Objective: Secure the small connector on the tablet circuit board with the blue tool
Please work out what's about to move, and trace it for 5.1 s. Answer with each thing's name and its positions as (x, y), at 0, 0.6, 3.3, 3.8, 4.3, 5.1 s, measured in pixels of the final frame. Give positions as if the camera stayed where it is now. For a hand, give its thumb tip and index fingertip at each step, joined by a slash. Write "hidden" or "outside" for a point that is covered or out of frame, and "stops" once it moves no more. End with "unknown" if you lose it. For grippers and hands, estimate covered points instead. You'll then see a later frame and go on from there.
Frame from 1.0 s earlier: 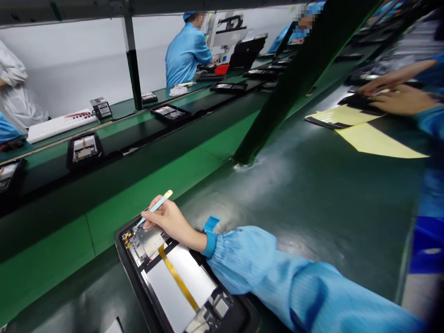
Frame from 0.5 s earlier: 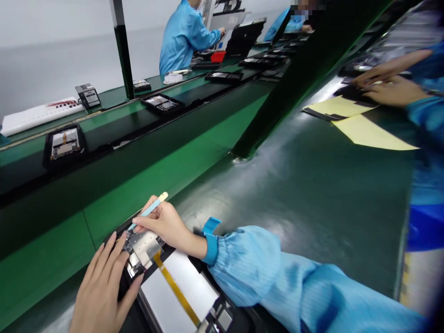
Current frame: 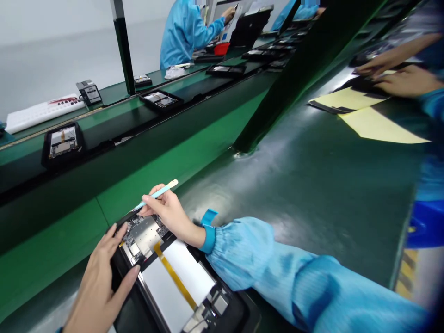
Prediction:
blue tweezers with a yellow end: (156, 195) (151, 209) (126, 226) (126, 222) stops
left hand: (129, 265)/(122, 243) (117, 241)/(117, 240) unknown
right hand: (142, 196)/(151, 197) (140, 210)/(135, 221) (116, 238)/(126, 241) (123, 233)/(124, 239) (126, 236)/(125, 238) (129, 233)/(126, 239)

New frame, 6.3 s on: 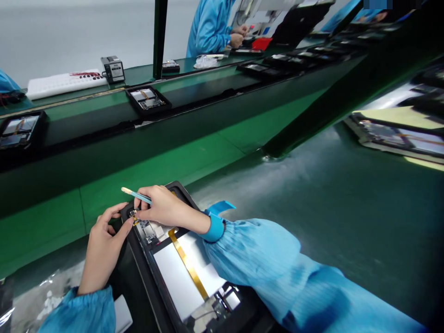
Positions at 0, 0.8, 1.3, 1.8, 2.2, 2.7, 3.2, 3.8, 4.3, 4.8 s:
blue tweezers with a yellow end: (139, 196) (137, 198) (136, 198) (134, 202) (131, 212) (130, 218) (129, 217) (132, 218) (136, 215) (137, 220)
left hand: (132, 217)/(124, 205) (132, 217)/(124, 208) (133, 222)/(128, 214) (131, 219)/(126, 213) (131, 220)/(127, 211) (131, 219)/(128, 213) (132, 219)/(129, 213) stops

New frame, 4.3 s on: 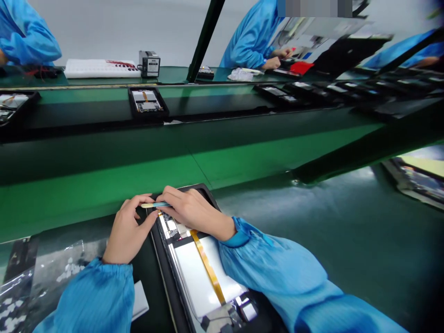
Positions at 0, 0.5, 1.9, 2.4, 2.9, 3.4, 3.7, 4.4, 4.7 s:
blue tweezers with a yellow end: (157, 205) (160, 210) (153, 195) (150, 194) (152, 193) (152, 187) (154, 186) (159, 180) (160, 184)
left hand: (154, 211)/(154, 202) (155, 213)/(154, 204) (160, 217)/(157, 211) (158, 219)/(158, 212) (154, 214)/(158, 210) (155, 212)/(156, 210) (155, 211)/(157, 208) (148, 208)/(157, 199) (149, 207)/(155, 201)
right hand: (156, 205)/(158, 202) (157, 208)/(158, 208) (154, 204)/(156, 207) (155, 204)/(156, 204) (155, 200)/(157, 204) (156, 201)/(155, 203) (159, 199)/(157, 203) (162, 192)/(165, 198) (164, 199)/(169, 203)

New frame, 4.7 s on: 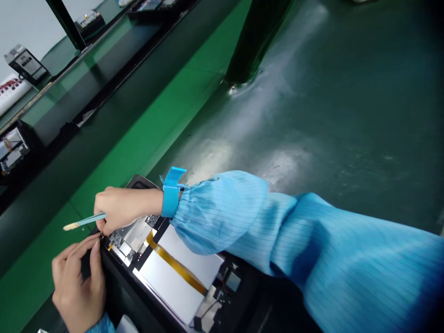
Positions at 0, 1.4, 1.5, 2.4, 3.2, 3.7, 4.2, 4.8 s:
left hand: (97, 246)/(96, 238) (98, 249)/(100, 237) (99, 249)/(100, 237) (104, 249)/(103, 239) (108, 248)/(95, 244) (108, 247)/(98, 230) stops
right hand: (107, 227)/(109, 231) (106, 226)/(110, 232) (107, 226)/(109, 232) (106, 228)/(105, 229) (112, 237)/(107, 235) (114, 233)/(108, 233) stops

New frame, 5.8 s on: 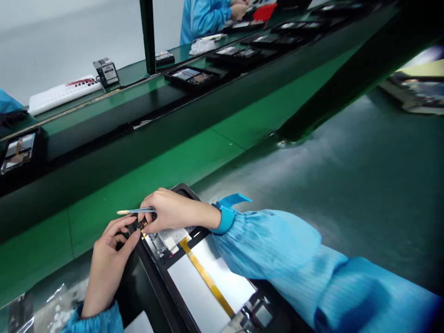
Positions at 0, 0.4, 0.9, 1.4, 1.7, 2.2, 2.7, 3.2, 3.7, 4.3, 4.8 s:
blue tweezers with a yellow end: (137, 211) (137, 208) (134, 207) (136, 204) (135, 208) (135, 208) (137, 204) (135, 206) (134, 206) (131, 202) (132, 195)
right hand: (146, 229)/(145, 225) (146, 230)/(142, 225) (145, 231)/(140, 224) (143, 226)/(139, 222) (145, 227)/(143, 223) (144, 223)/(141, 223) (144, 224)/(140, 223) (144, 223)/(140, 221) (145, 222)/(140, 222) (144, 223)/(141, 219) (134, 210)/(141, 212)

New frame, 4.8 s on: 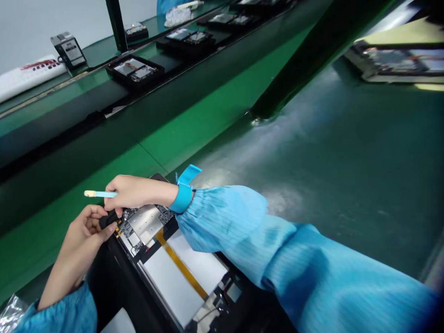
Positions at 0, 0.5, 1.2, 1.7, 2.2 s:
right hand: (106, 209)/(112, 211) (114, 210)/(114, 209) (122, 216)/(117, 211) (121, 216)/(118, 211) (124, 211)/(118, 210)

